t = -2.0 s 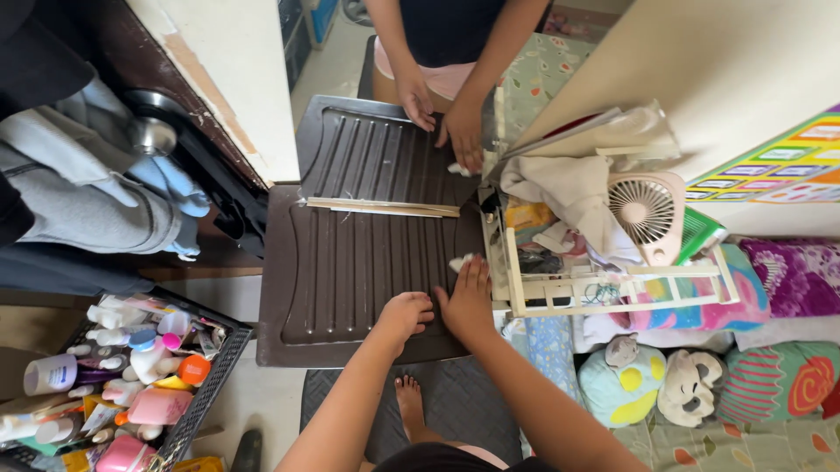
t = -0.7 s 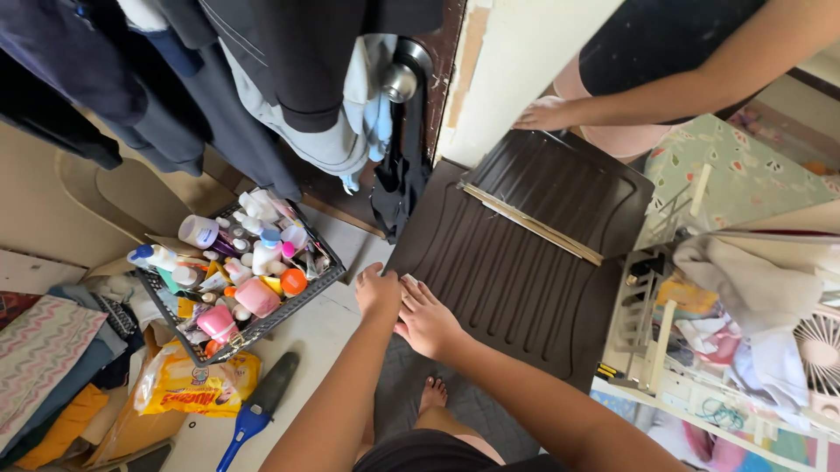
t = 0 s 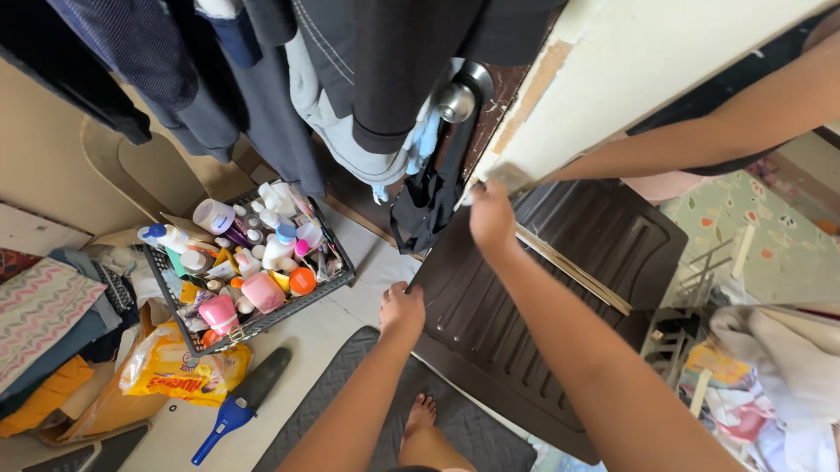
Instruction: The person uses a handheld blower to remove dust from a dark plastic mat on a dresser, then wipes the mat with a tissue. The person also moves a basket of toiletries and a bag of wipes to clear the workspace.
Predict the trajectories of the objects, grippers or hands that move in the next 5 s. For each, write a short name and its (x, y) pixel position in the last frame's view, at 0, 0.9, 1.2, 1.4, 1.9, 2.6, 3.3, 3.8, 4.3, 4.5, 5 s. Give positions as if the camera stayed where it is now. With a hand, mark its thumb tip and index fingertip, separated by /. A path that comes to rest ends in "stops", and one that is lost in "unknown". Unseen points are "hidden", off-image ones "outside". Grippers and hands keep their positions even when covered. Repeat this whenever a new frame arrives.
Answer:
crumpled white tissue: (475, 191) (423, 274) (413, 339) (416, 344) (425, 358) (577, 434) (536, 394) (510, 367) (527, 290) (503, 321) (500, 249)
left hand: (418, 286)/(402, 284) (375, 297)/(389, 297) (373, 307)/(385, 308) (371, 316)/(384, 320) (403, 337)/(409, 341) (492, 395)/(490, 399) (496, 406)/(496, 415) (485, 373)/(487, 377) (490, 385)/(480, 366) (469, 362)/(465, 351) (432, 347)/(422, 333)
right hand: (474, 191)/(480, 192) (430, 289)/(419, 274) (417, 360)/(404, 342) (422, 356)/(414, 338) (413, 384)/(412, 364) (576, 443)/(577, 434) (548, 333)/(547, 334) (516, 374)/(517, 371) (524, 299)/(521, 298) (501, 348)/(498, 346) (505, 249)/(503, 246)

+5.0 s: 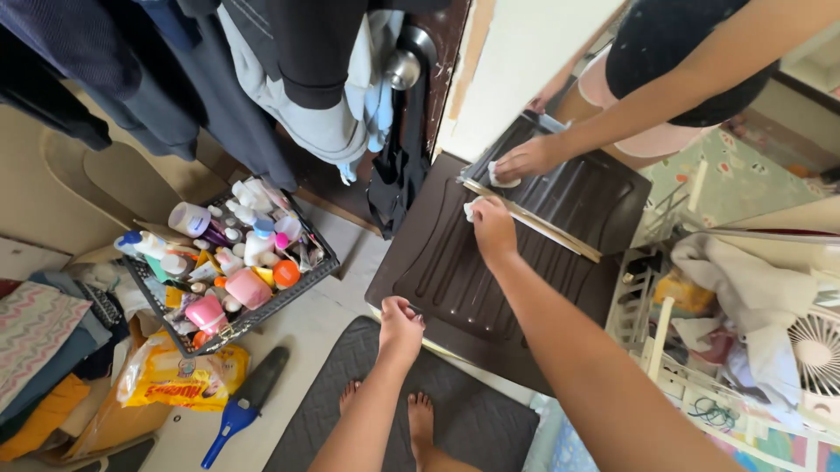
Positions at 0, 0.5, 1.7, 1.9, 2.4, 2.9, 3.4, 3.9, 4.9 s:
crumpled white tissue: (470, 210) (431, 261) (497, 283) (465, 329) (466, 327) (398, 284) (394, 293) (258, 407) (166, 355)
left hand: (417, 314)/(406, 301) (418, 309)/(410, 297) (427, 342)/(416, 331) (431, 341)/(418, 330) (431, 341)/(420, 329) (397, 354)/(390, 336) (341, 365)/(340, 348) (222, 454)/(228, 419) (198, 372)/(183, 369)
right hand: (475, 208)/(472, 206) (441, 263)/(439, 259) (508, 287)/(496, 280) (478, 329)/(469, 326) (472, 330)/(469, 327) (405, 281)/(400, 280) (398, 289)/(396, 279) (267, 398)/(260, 383) (169, 354)/(176, 346)

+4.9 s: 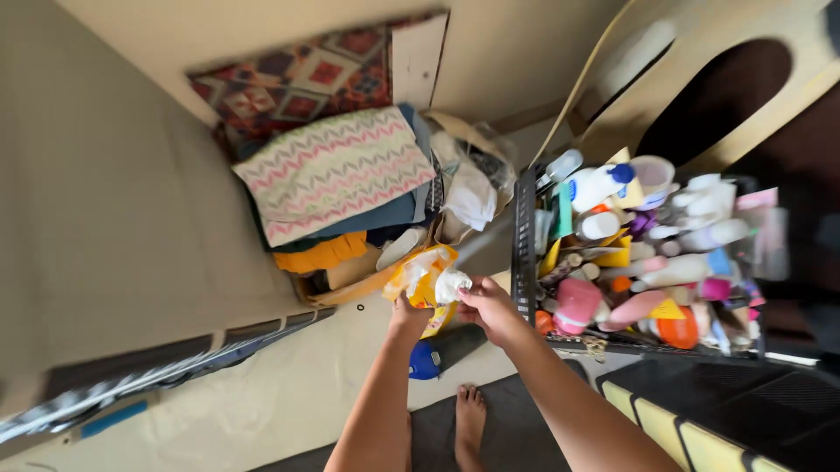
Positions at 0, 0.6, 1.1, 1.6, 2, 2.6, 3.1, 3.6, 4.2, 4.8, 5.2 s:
crumpled white tissue: (451, 285) (412, 284) (430, 256) (425, 324) (441, 335) hidden hidden (423, 285) (400, 316) hidden hidden
yellow plastic wipes bag: (423, 283) (431, 268) (435, 272) (430, 288) (409, 311) (394, 305) (382, 298) (389, 299) (382, 306) (383, 307) (385, 315)
left hand: (431, 311)/(413, 290) (422, 321)/(423, 298) (417, 299)/(415, 273) (440, 290)/(423, 272) (380, 305)/(376, 297) (359, 307)/(354, 297) (358, 305)/(351, 289) (386, 336)/(391, 329) (398, 338)/(393, 340) (384, 322)/(376, 314) (378, 339)/(380, 325)
right hand: (462, 290)/(462, 283) (420, 288)/(420, 281) (441, 267)/(441, 257) (425, 323)/(426, 319) (447, 346)/(452, 342) (442, 305)/(425, 286) (418, 306)/(414, 277) (420, 305)/(431, 282) (409, 304)/(415, 290) (406, 328)/(422, 308) (403, 335)/(423, 303)

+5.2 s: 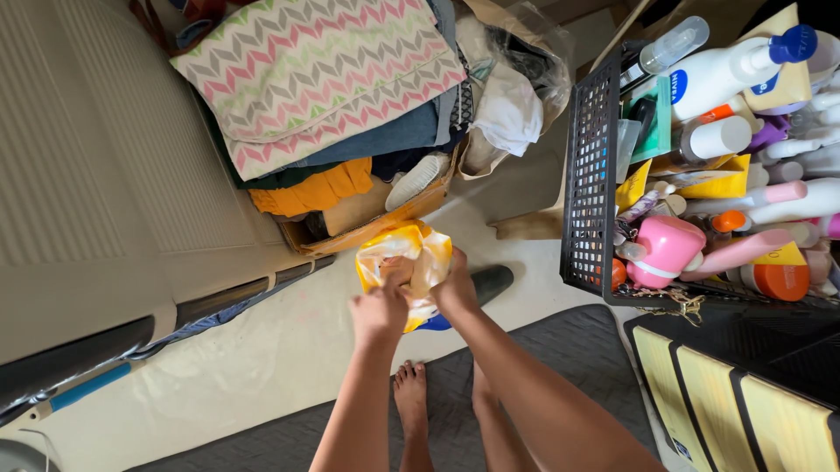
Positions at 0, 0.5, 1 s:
left hand: (395, 295)/(398, 278) (380, 296)/(359, 272) (379, 295)/(352, 270)
right hand: (427, 292)/(453, 253) (460, 277)/(440, 262) (440, 238)/(422, 230)

